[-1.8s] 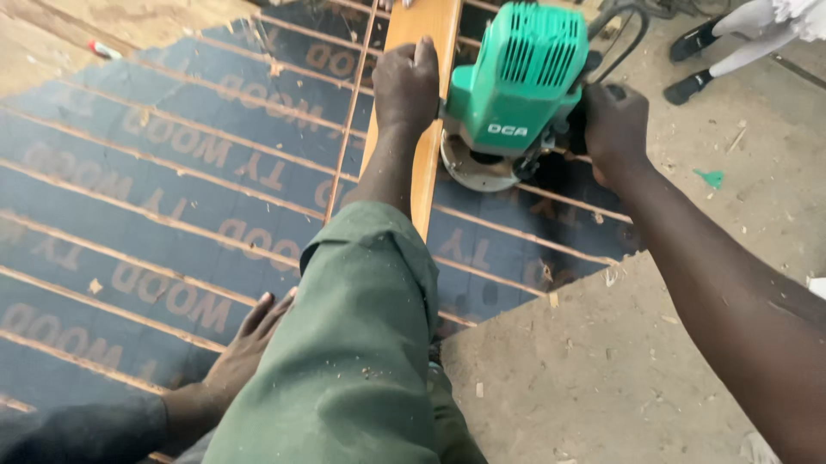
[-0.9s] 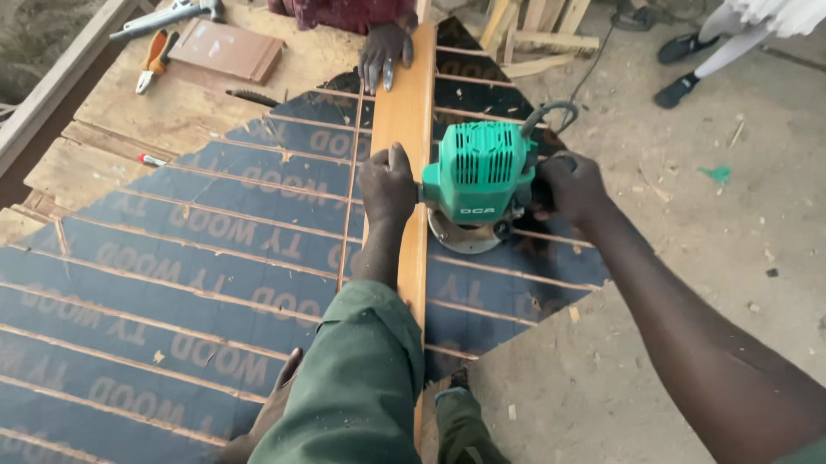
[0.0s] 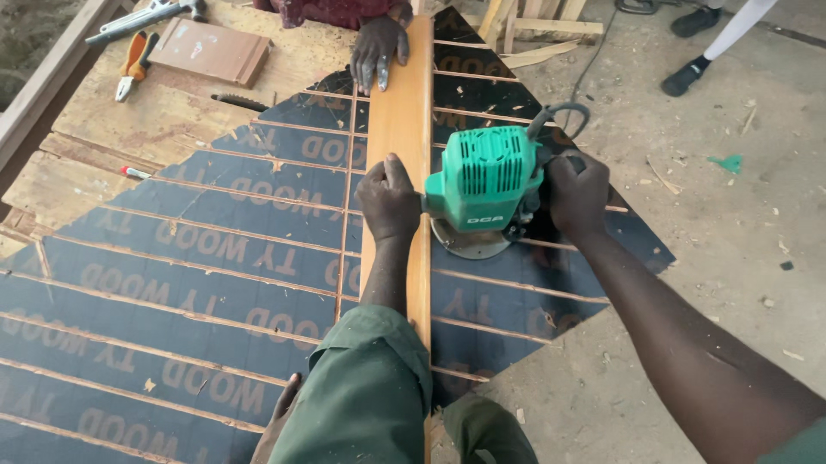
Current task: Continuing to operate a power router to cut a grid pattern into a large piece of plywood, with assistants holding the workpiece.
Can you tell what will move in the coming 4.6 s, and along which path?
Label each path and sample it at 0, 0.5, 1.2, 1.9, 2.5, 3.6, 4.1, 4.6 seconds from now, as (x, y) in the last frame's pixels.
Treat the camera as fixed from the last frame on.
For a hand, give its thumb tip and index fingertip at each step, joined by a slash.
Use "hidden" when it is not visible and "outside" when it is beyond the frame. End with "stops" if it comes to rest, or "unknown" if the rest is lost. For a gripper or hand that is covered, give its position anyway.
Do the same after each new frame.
green DCA power router: (484, 191) (483, 129) (481, 63) outside outside (477, 48) (492, 265) (497, 291)
left hand: (387, 155)/(401, 184) (386, 101)/(403, 130) (393, 32)/(403, 49) outside outside (389, 22)/(408, 52) (381, 245)/(399, 268) (366, 270)/(379, 252)
right hand: (557, 161)/(557, 181) (546, 100)/(552, 122) (546, 37)/(543, 57) outside outside (535, 20)/(533, 44) (573, 220)/(574, 244) (565, 261)/(567, 282)

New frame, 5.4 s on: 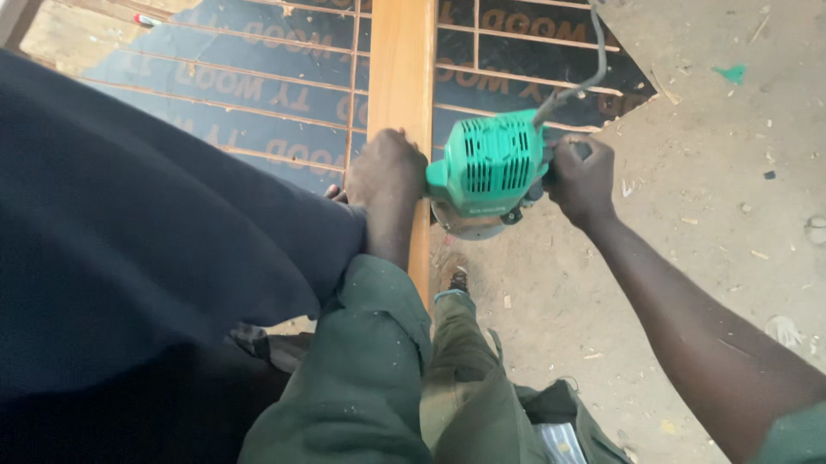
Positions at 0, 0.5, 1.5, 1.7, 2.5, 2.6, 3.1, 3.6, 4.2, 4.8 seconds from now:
green DCA power router: (488, 174) (489, 171) (486, 26) outside (485, 64) (485, 97) (489, 193) (486, 121) outside outside
left hand: (407, 140)/(399, 151) (397, 140)/(397, 126) (387, 6)/outside outside (388, 40)/(394, 26) (382, 74)/(391, 60) (362, 157)/(385, 132) (382, 97)/(391, 84) outside outside
right hand: (558, 144)/(552, 162) (558, 141)/(553, 154) outside/(559, 18) outside (552, 32)/(555, 57) (552, 67)/(556, 92) (558, 168)/(550, 180) (555, 87)/(556, 107) outside outside

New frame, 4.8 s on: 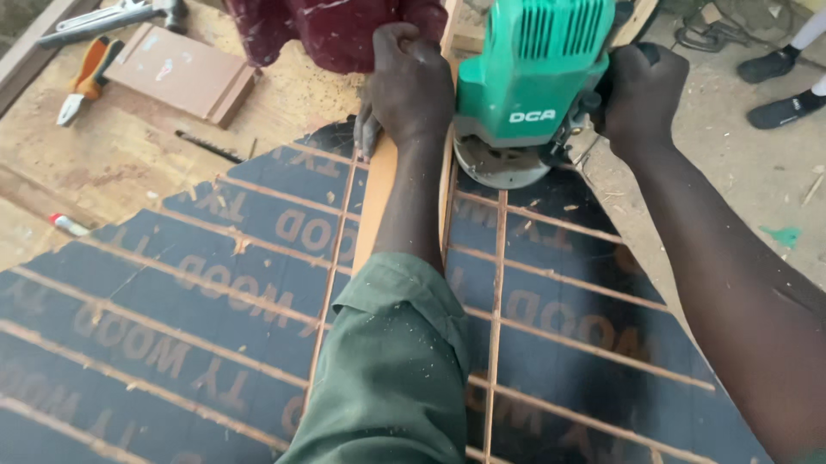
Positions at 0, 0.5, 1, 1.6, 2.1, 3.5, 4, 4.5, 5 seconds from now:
green DCA power router: (527, 88) (523, 5) (534, 52) (542, 221) (723, 446) (647, 187) (652, 192) (643, 192) (640, 195)
left hand: (418, 50)/(428, 43) outside (412, 2)/outside (384, 184)/(396, 163) (538, 409)/(542, 376) (504, 139)/(517, 128) (500, 155)/(514, 145) (501, 152)/(509, 149) (504, 155)/(514, 153)
right hand: (616, 55)/(622, 89) outside (615, 7)/(610, 54) (638, 162)/(636, 190) outside/(812, 386) (796, 155)/(787, 211) (780, 151)/(755, 206) (767, 158)/(746, 209) (757, 161)/(754, 213)

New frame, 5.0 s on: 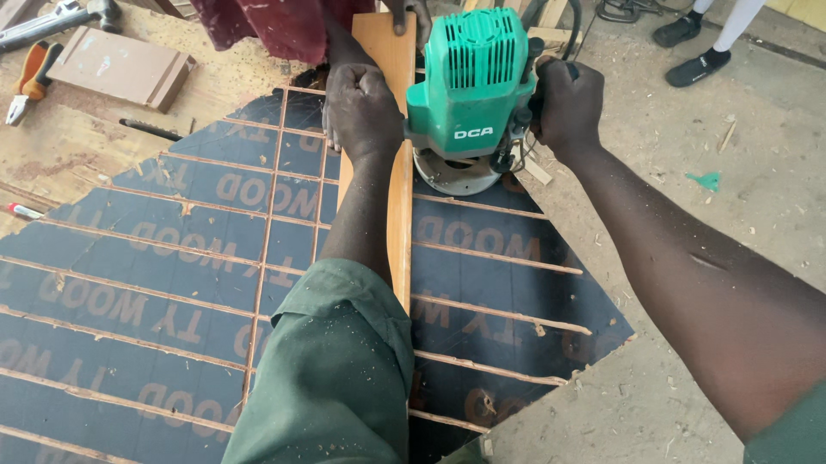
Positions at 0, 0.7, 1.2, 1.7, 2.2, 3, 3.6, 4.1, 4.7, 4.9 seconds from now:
green DCA power router: (471, 102) (473, 142) (474, 306) (474, 313) (476, 322) (475, 316) (477, 411) outside outside outside
left hand: (367, 81)/(378, 81) (362, 119)/(377, 118) (359, 281)/(378, 266) (352, 289)/(367, 276) (356, 299)/(369, 297) (349, 272)/(367, 271) (333, 360)/(354, 340) outside outside outside
right hand: (543, 64)/(547, 103) (551, 109)/(556, 147) (573, 269)/(595, 310) (565, 286)/(587, 318) (569, 296)/(586, 331) (569, 295)/(574, 305) (590, 404)/(616, 449) outside outside outside

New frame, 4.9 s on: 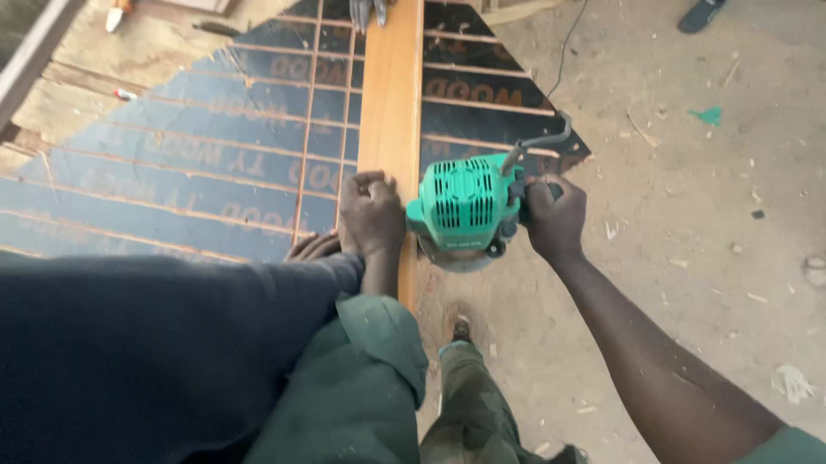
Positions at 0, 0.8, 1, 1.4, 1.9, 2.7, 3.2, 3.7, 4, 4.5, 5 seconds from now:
green DCA power router: (465, 210) (465, 115) (466, 98) (467, 48) outside outside outside (462, 118) (465, 208) (465, 224) (465, 141)
left hand: (377, 182)/(375, 174) (373, 104)/(374, 91) (376, 85)/(375, 71) (377, 38)/(379, 27) outside outside outside (370, 86)/(385, 89) (366, 170)/(375, 179) (384, 182)/(378, 181) (370, 123)/(375, 116)
right hand: (537, 182)/(535, 202) (532, 85)/(529, 105) (529, 60)/(530, 84) (523, 9)/(528, 36) outside outside outside (538, 81)/(540, 107) (543, 177)/(540, 196) (540, 191)/(535, 210) (534, 103)/(533, 127)

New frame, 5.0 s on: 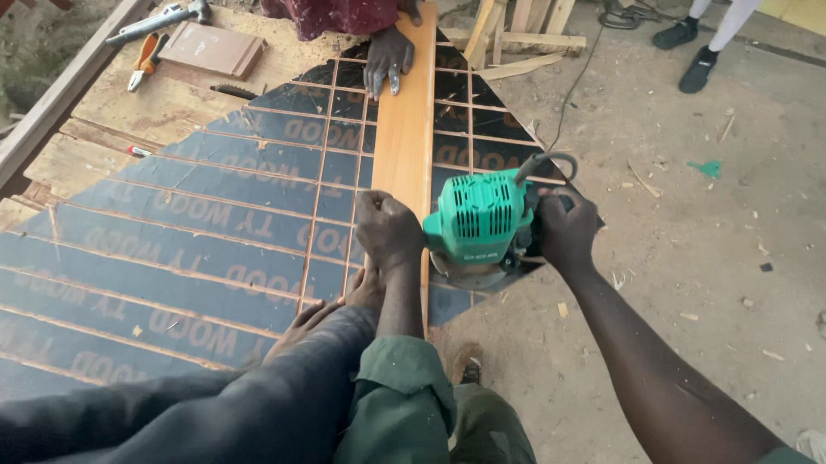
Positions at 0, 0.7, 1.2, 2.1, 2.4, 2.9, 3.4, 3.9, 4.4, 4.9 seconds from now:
green DCA power router: (479, 227) (475, 39) outside (528, 109) (538, 126) (540, 97) (535, 100) (533, 104) (529, 100) (522, 85)
left hand: (382, 207)/(387, 200) (395, 21)/(402, 19) outside (430, 85)/(435, 86) (444, 105)/(448, 107) (452, 74)/(453, 74) (453, 81)/(457, 81) (451, 79)/(454, 79) (445, 68)/(448, 70) (442, 66)/(446, 68)
right hand: (548, 191)/(548, 214) (528, 13)/(537, 31) outside (591, 67)/(585, 93) (604, 81)/(598, 108) (606, 67)/(599, 90) (600, 73)/(589, 93) (599, 73)/(591, 93) (593, 78)/(584, 99) (581, 58)/(576, 85)

